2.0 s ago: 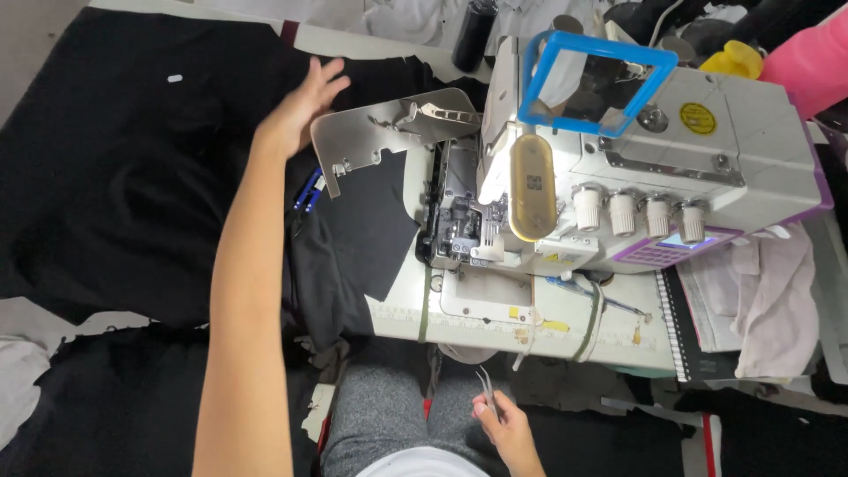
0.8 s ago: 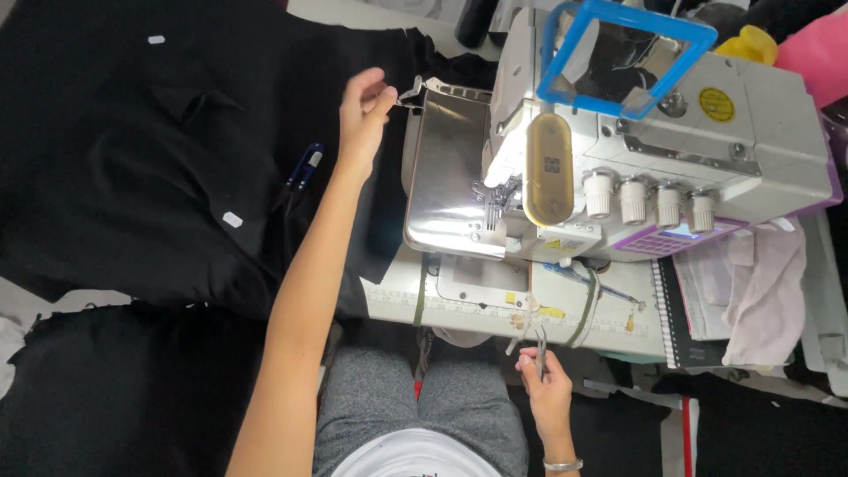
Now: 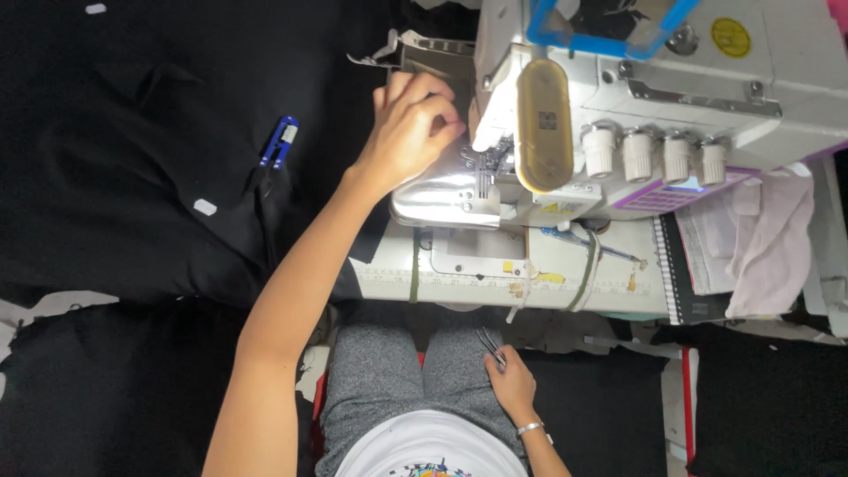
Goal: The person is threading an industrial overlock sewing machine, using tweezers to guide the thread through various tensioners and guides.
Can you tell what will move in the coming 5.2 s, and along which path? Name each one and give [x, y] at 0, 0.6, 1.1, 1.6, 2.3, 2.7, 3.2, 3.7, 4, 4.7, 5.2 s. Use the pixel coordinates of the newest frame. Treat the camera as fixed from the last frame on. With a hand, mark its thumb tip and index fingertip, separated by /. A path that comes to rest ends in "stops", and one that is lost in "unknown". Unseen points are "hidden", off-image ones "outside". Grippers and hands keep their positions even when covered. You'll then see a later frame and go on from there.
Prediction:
metal tweezers: [494, 351] [666, 298] hidden hidden [483, 348] stops
left hand: [463, 131]/[452, 131] [458, 128]/[448, 131] [460, 127]/[448, 128] [457, 123]/[444, 125] [456, 124]/[439, 127] [439, 114]/[431, 102] [428, 106]/[396, 79] [458, 130]/[443, 111] [455, 122]/[446, 121] [461, 138]/[455, 140] [451, 95]/[453, 87]
right hand: [487, 359]/[495, 365] [646, 282]/[640, 285] [730, 171]/[734, 162] [711, 236]/[736, 244] [475, 352]/[487, 363] stops

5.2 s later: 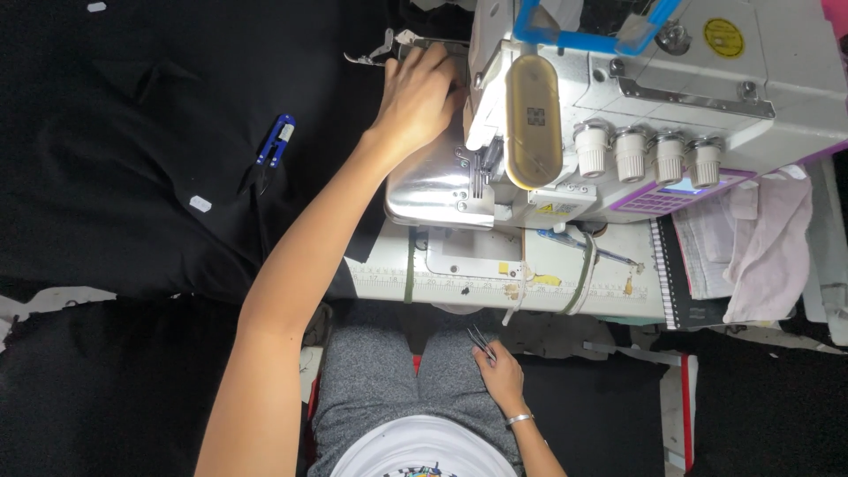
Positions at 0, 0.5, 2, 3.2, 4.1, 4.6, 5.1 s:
metal tweezers: [484, 346] [458, 364] [460, 345] [494, 347] [669, 320] [616, 294] [568, 270]
left hand: [448, 94]/[450, 86] [433, 74]/[445, 54] [521, 250]/[501, 250] [539, 279]/[510, 266] [493, 330]/[496, 328] [439, 302]/[447, 301] [347, 53]/[337, 41]
right hand: [475, 350]/[487, 363] [459, 343]/[458, 336] [457, 359]/[459, 361] [489, 362]/[488, 341] [700, 322]/[691, 320] [557, 291]/[555, 293] [586, 276]/[577, 266]

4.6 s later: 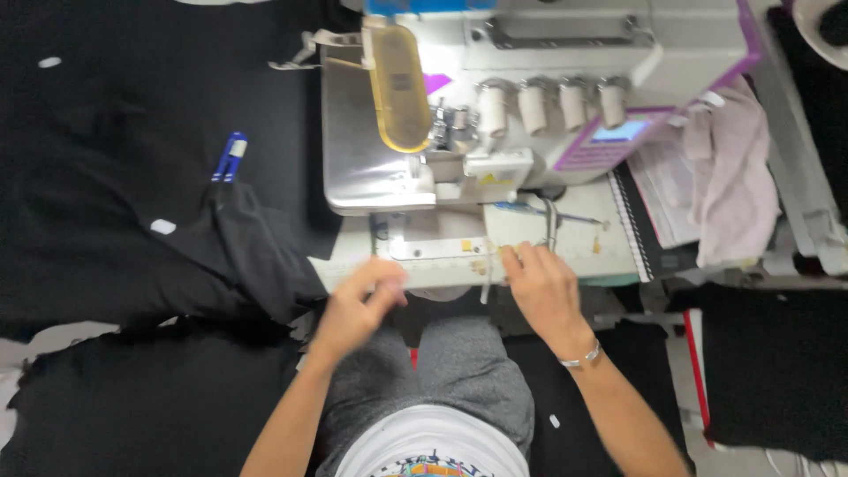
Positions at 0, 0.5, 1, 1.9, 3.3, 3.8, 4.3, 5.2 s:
metal tweezers: [581, 251] [533, 236] [552, 230] stops
blue thread snips: [228, 162] [228, 162] [228, 162] [228, 162] [225, 152] [473, 304] [499, 311] [506, 253]
left hand: [395, 280]/[404, 278] [280, 61]/[271, 51] [414, 190]/[424, 176] outside [217, 165]/[211, 170] [454, 315]/[459, 311] [497, 311]/[487, 296] [511, 265]/[530, 236]
right hand: [519, 256]/[518, 259] [549, 239]/[541, 230] [465, 242]/[466, 236] [389, 194]/[432, 172] unknown

